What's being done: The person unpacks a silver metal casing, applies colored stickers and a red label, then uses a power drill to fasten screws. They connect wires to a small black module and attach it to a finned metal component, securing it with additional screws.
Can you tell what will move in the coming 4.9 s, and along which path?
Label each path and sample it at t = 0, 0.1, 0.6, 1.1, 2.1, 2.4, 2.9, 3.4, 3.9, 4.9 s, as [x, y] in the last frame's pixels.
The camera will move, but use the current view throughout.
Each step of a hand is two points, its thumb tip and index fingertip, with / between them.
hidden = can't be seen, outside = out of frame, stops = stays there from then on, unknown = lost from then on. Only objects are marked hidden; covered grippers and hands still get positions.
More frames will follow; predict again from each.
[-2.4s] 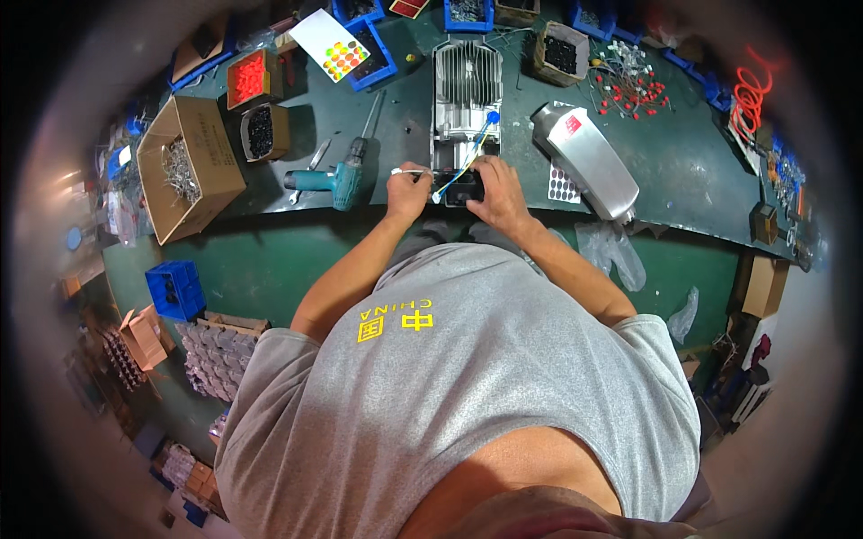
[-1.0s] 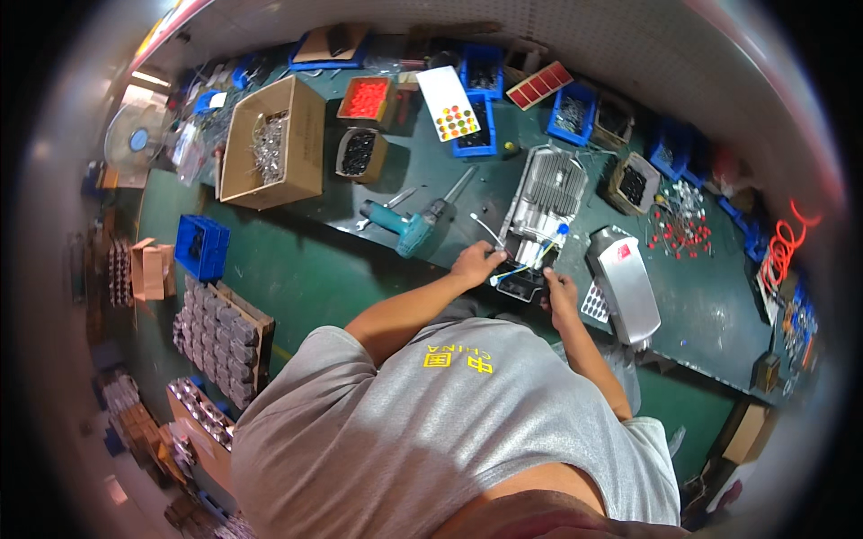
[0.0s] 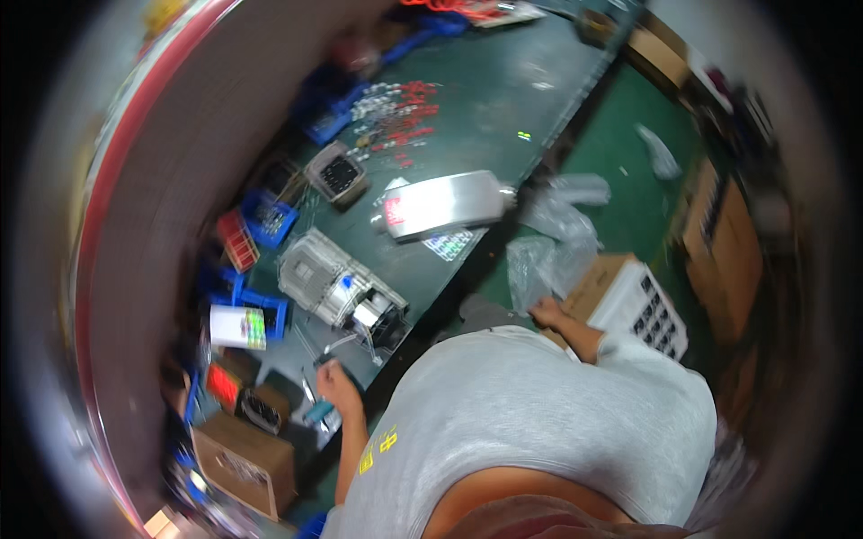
black control module with wires: hidden hidden hidden hidden [630, 285] [642, 280] [622, 220] [497, 242] [443, 290] [450, 313]
left hand: [331, 362]/[336, 365] [324, 356]/[329, 360] [385, 269]/[386, 273] [455, 298]/[452, 303] [556, 266]/[551, 273] [560, 261]/[554, 268] [610, 240]/[599, 198] [496, 292]/[488, 270] [447, 317]/[434, 293] [459, 326]/[451, 310]
right hand: [529, 310]/[533, 315] [520, 306]/[526, 314] [540, 328]/[538, 331] [524, 400]/[520, 402] [635, 282]/[630, 284] [648, 290]/[642, 286] [638, 228]/[625, 231] [555, 209]/[537, 207] [478, 239]/[447, 251] [467, 301]/[454, 300]

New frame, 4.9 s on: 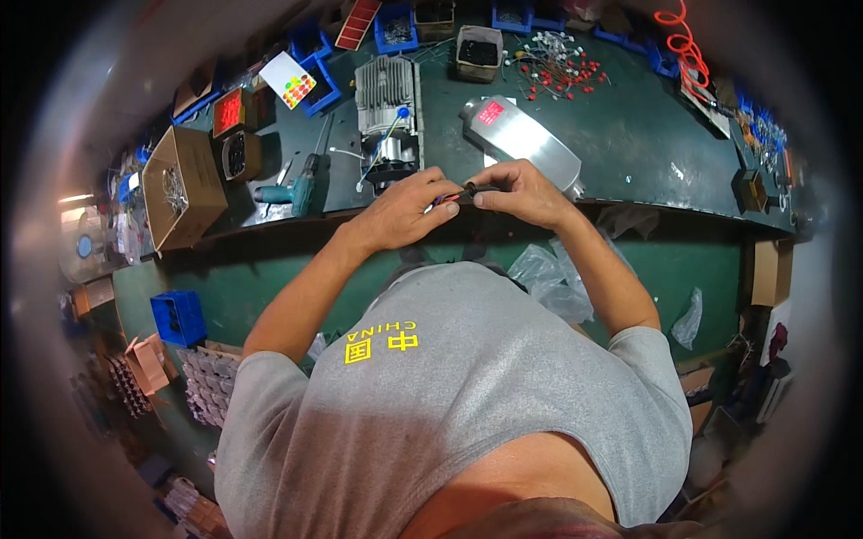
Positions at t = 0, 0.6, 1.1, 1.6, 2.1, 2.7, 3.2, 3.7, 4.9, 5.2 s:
black control module with wires: [456, 197] [379, 201] [356, 203] [358, 213] [362, 206] [357, 167] [361, 166] [367, 160] [451, 177] [463, 173]
left hand: [452, 210]/[459, 196] [357, 219]/[377, 188] [346, 222]/[332, 187] [352, 234]/[342, 196] [358, 228]/[345, 189] [350, 186]/[335, 148] [357, 185]/[342, 146] [362, 179]/[349, 137] [372, 184]/[373, 176] [376, 203]/[376, 196]
right hand: [478, 201]/[468, 194] [396, 190]/[396, 183] [366, 217]/[374, 206] [371, 178]/[364, 168] [377, 183]/[370, 180] [363, 149]/[372, 154] [364, 152]/[370, 156] [365, 147]/[373, 152] [437, 184]/[448, 177] [463, 190]/[457, 183]

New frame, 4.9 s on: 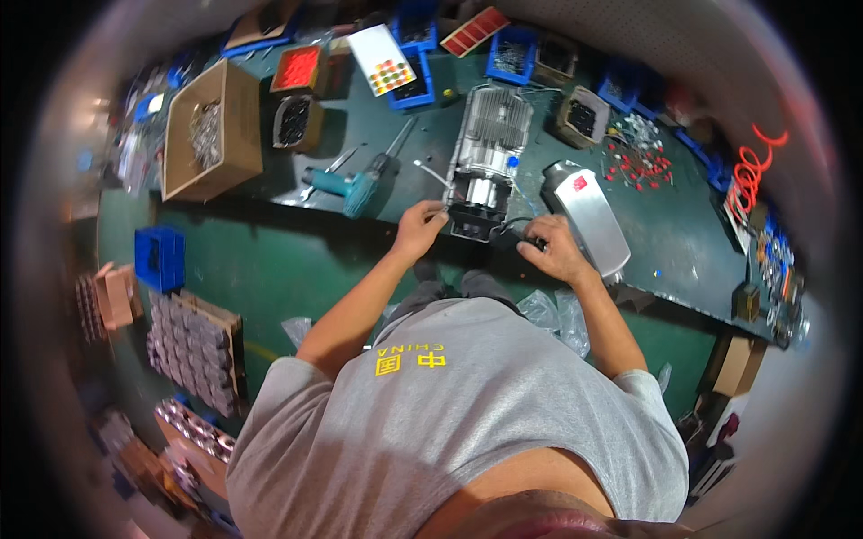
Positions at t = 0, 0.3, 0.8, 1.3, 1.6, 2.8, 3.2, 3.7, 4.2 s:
black control module with wires: [534, 243] [531, 230] [524, 212] stops
sensor wire with white head and red plug: hidden hidden hidden hidden hidden [645, 140] [690, 140] [452, 202] [441, 224]
left hand: [444, 216]/[443, 205] [439, 233]/[438, 224] [416, 257]/[415, 249] [415, 272]/[412, 266] [416, 267]/[414, 260] [416, 283]/[413, 274] [471, 225]/[472, 215] [455, 205]/[463, 207] [442, 232]/[445, 226]
right hand: [521, 247]/[531, 242] [525, 246]/[522, 239] [596, 179]/[597, 173] [580, 150]/[583, 148] [581, 147]/[586, 145] [637, 137]/[640, 136] [674, 165]/[680, 165] [463, 235]/[470, 226] [464, 220]/[461, 208]

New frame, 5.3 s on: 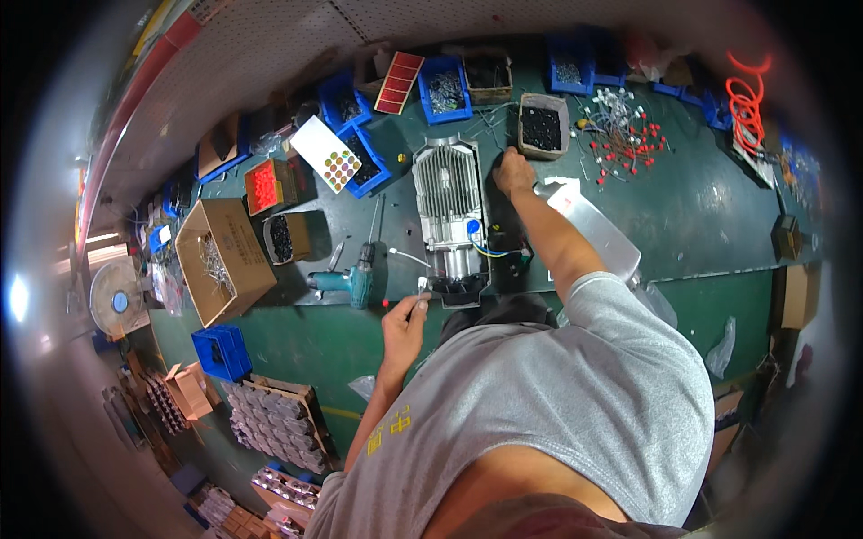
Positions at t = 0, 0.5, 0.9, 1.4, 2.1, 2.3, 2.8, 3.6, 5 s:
sensor wire with white head and red plug: [415, 294] [406, 277] [422, 239] [429, 223] [433, 224] [440, 223] [450, 217] [448, 190] [447, 181]
thin metal spring clip: [503, 156] [503, 182] [475, 209] [440, 222] [444, 214] [450, 215] [462, 200] [460, 150] [460, 109]
left hand: [424, 304]/[427, 298] [410, 289]/[415, 281] [423, 252]/[428, 243] [427, 239]/[428, 246] [429, 238]/[428, 227] [432, 242]/[430, 235] [436, 240]/[430, 242] [451, 210]/[440, 214] [451, 213]/[448, 185]
right hand: [501, 166]/[509, 159] [507, 180]/[505, 179] [477, 206]/[473, 205] [442, 227]/[439, 224] [443, 212]/[448, 216] [450, 215]/[457, 222] [462, 203]/[467, 205] [457, 157]/[468, 142] [462, 112]/[458, 113]

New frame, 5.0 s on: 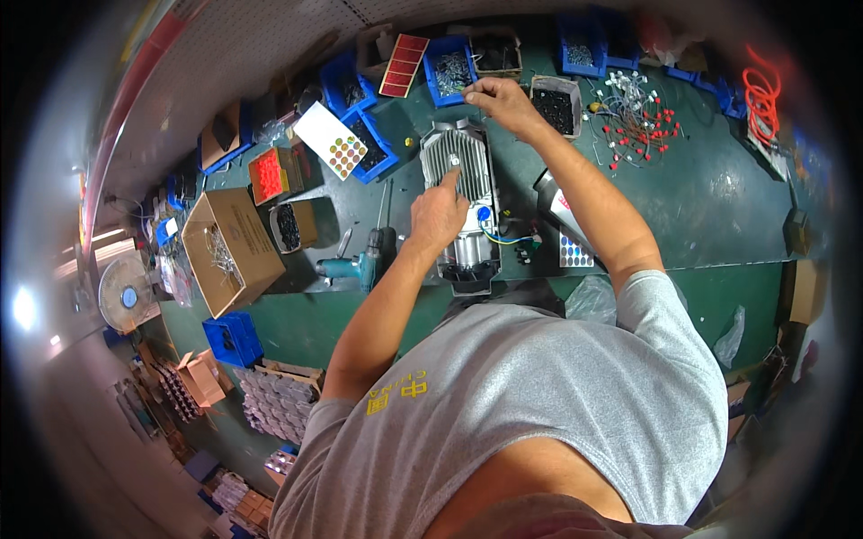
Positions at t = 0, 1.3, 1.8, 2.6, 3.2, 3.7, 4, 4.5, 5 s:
thin metal spring clip: [465, 92] [453, 101] [453, 100] [452, 101] [454, 99] [433, 115] [452, 98] stops
right hand: [467, 94]/[464, 95] [455, 100]/[449, 100] [455, 99]/[450, 100] [455, 101]/[449, 101] [456, 100]/[450, 101] [436, 117]/[433, 115] [455, 95]/[448, 98] [446, 96]/[442, 99] [453, 101]/[447, 101]

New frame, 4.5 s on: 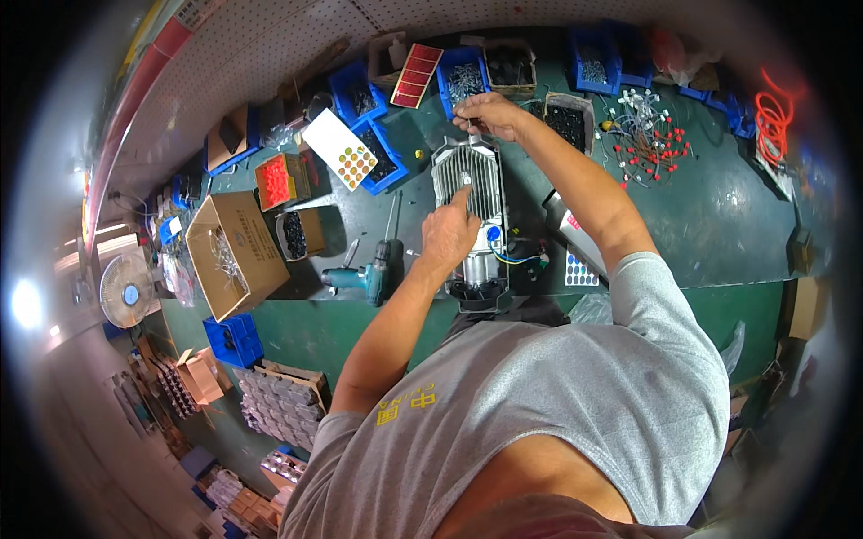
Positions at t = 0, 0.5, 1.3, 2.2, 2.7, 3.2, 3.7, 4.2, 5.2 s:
thin metal spring clip: [457, 115] [460, 117] [445, 125] [451, 122] [483, 115] [528, 158] hidden hidden hidden
thin metal spring clip: hidden hidden hidden hidden hidden hidden hidden [596, 149] [570, 153]
right hand: [458, 110]/[454, 113] [465, 116]/[459, 116] [449, 127]/[451, 128] [453, 126]/[451, 122] [486, 118]/[482, 113] [532, 169]/[535, 153] [606, 158]/[607, 157] [597, 162]/[602, 154] [587, 142]/[578, 135]

